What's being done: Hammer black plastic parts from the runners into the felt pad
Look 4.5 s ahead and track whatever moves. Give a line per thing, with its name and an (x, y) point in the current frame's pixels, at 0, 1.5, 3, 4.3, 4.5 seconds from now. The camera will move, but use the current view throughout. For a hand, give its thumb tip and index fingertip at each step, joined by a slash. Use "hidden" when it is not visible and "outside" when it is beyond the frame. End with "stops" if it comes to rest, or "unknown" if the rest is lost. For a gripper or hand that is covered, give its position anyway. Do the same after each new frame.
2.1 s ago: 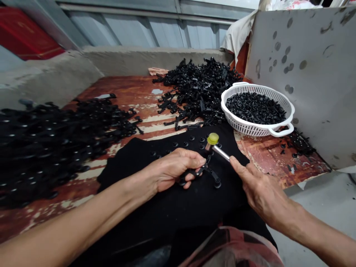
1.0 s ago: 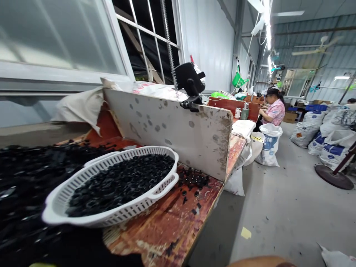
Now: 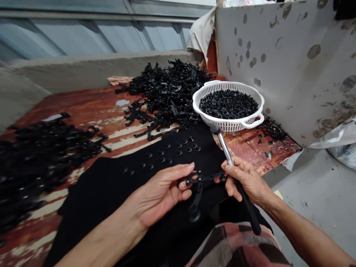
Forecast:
small mallet with yellow tip: (231, 165) (218, 183) (208, 179) (213, 177) (214, 177)
black multi-armed plastic part: (199, 181) (150, 185) (152, 184) (156, 175) (159, 175)
left hand: (194, 169)/(194, 169) (157, 168)/(149, 176) (156, 172)/(146, 178) (162, 162)/(150, 173) (162, 162)/(147, 172)
right hand: (223, 164)/(225, 169) (207, 189)/(210, 187) (193, 183)/(199, 189) unknown

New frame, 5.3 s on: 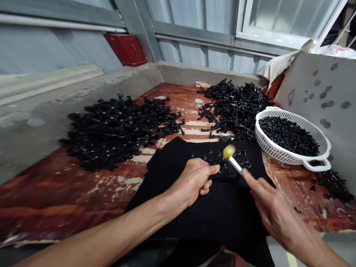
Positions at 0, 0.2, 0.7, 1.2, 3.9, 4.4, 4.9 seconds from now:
small mallet with yellow tip: (240, 170) (259, 178) (245, 174) (264, 198) hidden hidden (264, 229)
black multi-armed plastic part: (218, 175) (218, 177) (218, 177) (188, 176) hidden hidden (251, 221)
left hand: (224, 166)/(209, 168) (223, 166)/(209, 168) (221, 167)/(211, 168) (196, 173)/(191, 178) unknown
right hand: (259, 196)/(245, 168) (263, 195)/(255, 165) (261, 197)/(246, 172) (265, 207)/(259, 183) unknown

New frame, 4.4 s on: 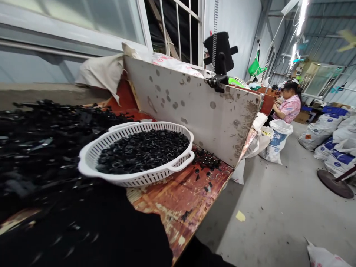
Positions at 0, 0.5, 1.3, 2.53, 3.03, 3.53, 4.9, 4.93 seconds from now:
small mallet with yellow tip: hidden outside (83, 224) (72, 213) outside (46, 233) hidden hidden

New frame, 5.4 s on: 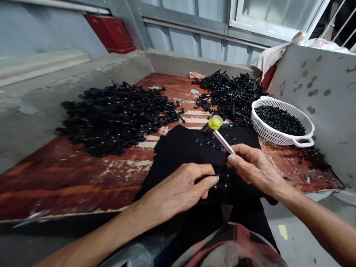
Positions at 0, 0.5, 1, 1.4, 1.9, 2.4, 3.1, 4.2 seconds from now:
small mallet with yellow tip: (231, 151) (241, 161) (239, 165) (236, 165) (225, 146) (225, 151) (263, 185) (264, 186)
black multi-armed plastic part: (219, 182) (220, 169) (218, 176) (214, 176) (183, 171) (180, 170) (203, 151) (207, 151)
left hand: (216, 179)/(205, 196) (223, 171)/(215, 185) (231, 173)/(222, 182) (229, 170)/(223, 173) (205, 170)/(196, 171) (203, 168)/(195, 170) (217, 153)/(207, 153) (219, 153)/(210, 153)
right hand: (229, 158)/(228, 162) (229, 167)/(233, 169) (228, 168)/(233, 174) (226, 167)/(230, 172) (226, 151)/(226, 156) (225, 155)/(223, 159) (261, 184)/(251, 177) (262, 187)/(252, 181)

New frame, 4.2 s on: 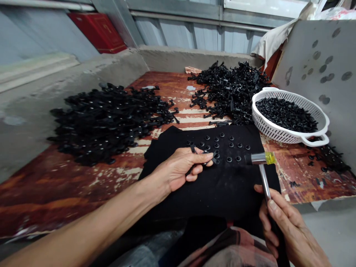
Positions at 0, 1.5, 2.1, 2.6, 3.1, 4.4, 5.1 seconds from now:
small mallet with yellow tip: (268, 196) (243, 170) (236, 164) (265, 176) (274, 188) (263, 173) (276, 187)
black multi-armed plastic part: (200, 156) (202, 157) (198, 158) (211, 160) (214, 157) (214, 155) (217, 155)
left hand: (215, 157)/(204, 158) (215, 157)/(205, 158) (215, 158)/(205, 158) (219, 158)/(214, 156) (223, 154)/(218, 153) stops
right hand: (266, 199)/(255, 188) (255, 191)/(236, 157) (252, 191)/(231, 160) (257, 175)/(252, 167) (267, 189)/(261, 178) (272, 201)/(260, 165) unknown

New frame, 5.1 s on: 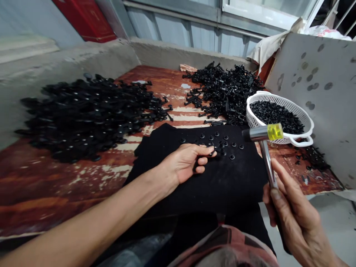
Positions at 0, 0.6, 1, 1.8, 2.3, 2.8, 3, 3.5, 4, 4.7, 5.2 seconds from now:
small mallet with yellow tip: (266, 183) (274, 193) (279, 197) (272, 194) (270, 186) (270, 177) (263, 170) (260, 170) (277, 179) (267, 181) (280, 192)
black multi-armed plastic part: (211, 153) (218, 155) (229, 173) (228, 171) (228, 173) (227, 173) (227, 172) (237, 188) (249, 171) (243, 170) (240, 154)
left hand: (216, 152)/(211, 152) (224, 155)/(218, 155) (235, 174)/(227, 165) (240, 172)/(226, 165) (240, 174)/(227, 167) (240, 175)/(227, 168) (240, 174)/(227, 168) (236, 195)/(234, 194) (251, 171)/(241, 170) (247, 158)/(238, 165) (247, 150)/(240, 157)

